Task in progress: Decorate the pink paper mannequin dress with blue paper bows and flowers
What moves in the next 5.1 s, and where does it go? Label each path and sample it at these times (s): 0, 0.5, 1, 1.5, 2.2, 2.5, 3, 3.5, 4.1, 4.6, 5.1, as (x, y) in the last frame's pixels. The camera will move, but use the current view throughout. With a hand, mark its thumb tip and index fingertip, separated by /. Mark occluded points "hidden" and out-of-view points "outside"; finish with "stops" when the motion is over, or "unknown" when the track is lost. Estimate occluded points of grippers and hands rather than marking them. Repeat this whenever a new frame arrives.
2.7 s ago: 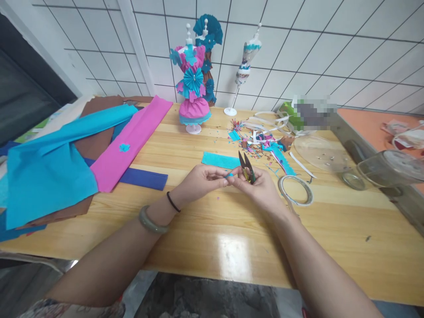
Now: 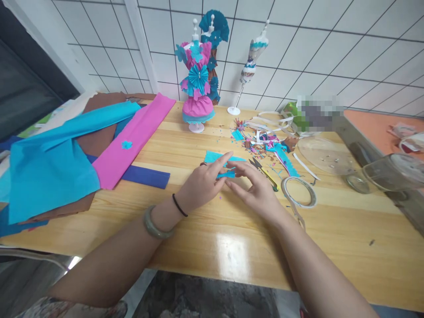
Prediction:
small folded blue paper piece: (227, 174) (230, 170) (230, 169) (230, 172) (231, 166) (230, 168) (229, 168) (229, 169) (227, 171) stops
left hand: (225, 178)/(234, 154) (230, 173)/(228, 167) (229, 175)/(229, 165) (228, 176)/(229, 172) (227, 171)/(226, 160) (229, 176)/(229, 163) (230, 176)/(228, 160) (230, 175)/(229, 161) (230, 174)/(228, 160) (231, 177)/(231, 164) (226, 179)/(234, 159)
right hand: (231, 183)/(227, 166) (239, 175)/(235, 164) (236, 177)/(231, 166) (235, 178)/(232, 174) (240, 173)/(237, 170) (239, 174)/(236, 171) (237, 175)/(234, 172) (237, 175)/(233, 172) (235, 178)/(230, 175) (237, 176)/(230, 173) (234, 180)/(226, 171)

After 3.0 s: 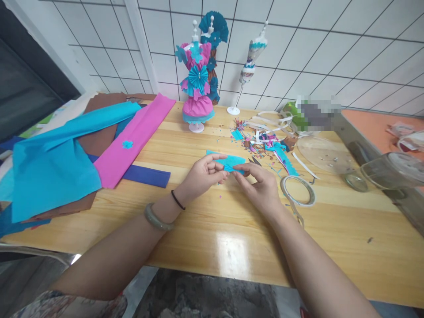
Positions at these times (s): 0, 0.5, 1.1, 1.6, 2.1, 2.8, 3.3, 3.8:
small folded blue paper piece: (229, 167) (228, 168) (227, 170) (227, 170) (227, 174) (221, 173) (227, 186) (227, 185)
left hand: (230, 174)/(228, 159) (229, 174)/(229, 160) (229, 173)/(228, 159) (231, 176)/(230, 163) (226, 178)/(234, 158) (221, 173)/(225, 151) (222, 184)/(234, 178) (225, 186)/(239, 173)
right hand: (237, 174)/(234, 171) (237, 174)/(233, 171) (235, 177)/(229, 174) (237, 175)/(230, 172) (234, 179)/(226, 170) (233, 182)/(224, 172) (179, 230)/(176, 225) (253, 270)/(237, 260)

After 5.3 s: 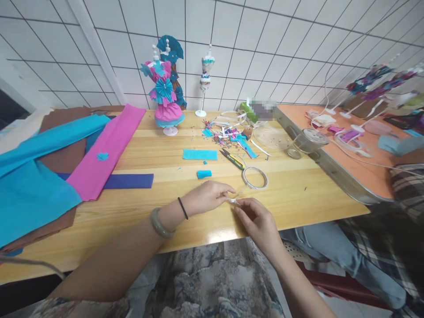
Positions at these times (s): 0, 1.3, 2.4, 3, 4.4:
roll of double-sided tape: (254, 178) (249, 180) (235, 176) (247, 182) (252, 180)
short white tape strip: (233, 201) (229, 183) (221, 181) (222, 178) (223, 178)
left hand: (228, 198)/(236, 195) (225, 181)/(225, 185) (225, 177)/(222, 181) (223, 177)/(223, 176) (222, 174)/(222, 176)
right hand: (238, 208)/(237, 205) (248, 184)/(249, 187) (234, 171)/(231, 173) (256, 185)/(257, 176) (228, 183)/(226, 183)

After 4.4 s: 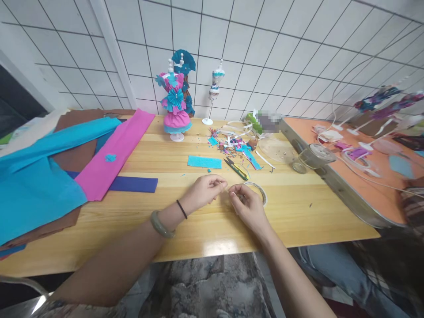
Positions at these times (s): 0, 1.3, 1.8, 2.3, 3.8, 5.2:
small folded blue paper piece: hidden (211, 183) (208, 182) (219, 182) (229, 188) (230, 185)
left hand: (227, 184)/(226, 186) (212, 179)/(208, 175) (206, 183)/(210, 182) (218, 184)/(220, 183) (226, 190)/(228, 188) (227, 186)/(227, 186)
right hand: (232, 194)/(229, 194) (228, 194)/(228, 196) (226, 196)/(228, 197) (226, 196)/(226, 199) (229, 192)/(228, 196) (230, 191)/(230, 184)

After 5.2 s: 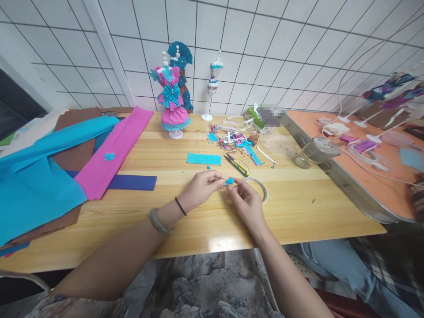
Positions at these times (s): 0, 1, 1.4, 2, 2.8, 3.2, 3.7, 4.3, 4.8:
short white tape strip: hidden hidden hidden hidden hidden hidden hidden (225, 190) (231, 202)
left hand: (225, 182)/(226, 183) (228, 185)/(228, 186) (227, 185)/(225, 183) (228, 185)/(226, 190) (225, 178)/(228, 188) (229, 187)/(229, 189) (229, 191)/(228, 190) (226, 187)/(228, 188) (224, 186)/(225, 189)
right hand: (229, 187)/(229, 180) (229, 190)/(227, 190) (229, 191)/(227, 191) (228, 189)/(226, 187) (229, 191)/(228, 189) (230, 190)/(229, 189) (229, 190)/(228, 187) (230, 188)/(229, 192) (228, 190)/(226, 190)

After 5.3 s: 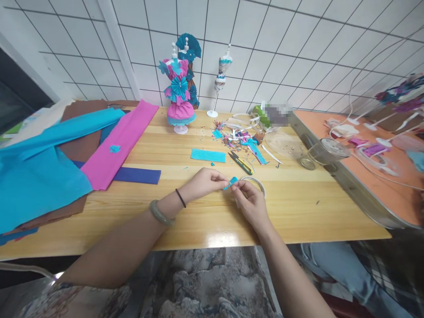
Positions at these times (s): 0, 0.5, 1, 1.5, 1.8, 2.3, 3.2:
small folded blue paper piece: (232, 182) (234, 180) (233, 180) (234, 178) (237, 178) (234, 179) (235, 174)
short white tape strip: (237, 201) (237, 199) (235, 198) (232, 197) (233, 199) (228, 199) (232, 187)
right hand: (233, 188)/(232, 189) (235, 186)/(233, 187) (234, 186)/(231, 186) (233, 186)/(230, 184) (234, 186)/(234, 184) (234, 184)/(235, 181) (238, 184)/(256, 165)

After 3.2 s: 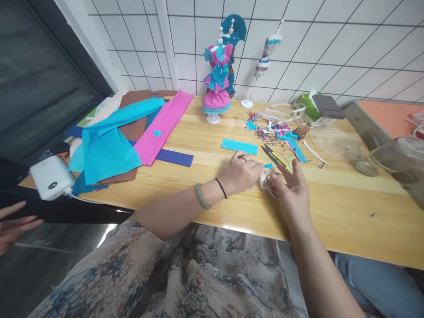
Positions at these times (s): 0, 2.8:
small folded blue paper piece: (268, 166) (257, 158)
roll of double-sided tape: (277, 184) (303, 176)
short white tape strip: (263, 179) (251, 175)
left hand: (260, 171)/(259, 171) (250, 160)/(256, 162)
right hand: (270, 176)/(294, 161) (298, 160)/(292, 162)

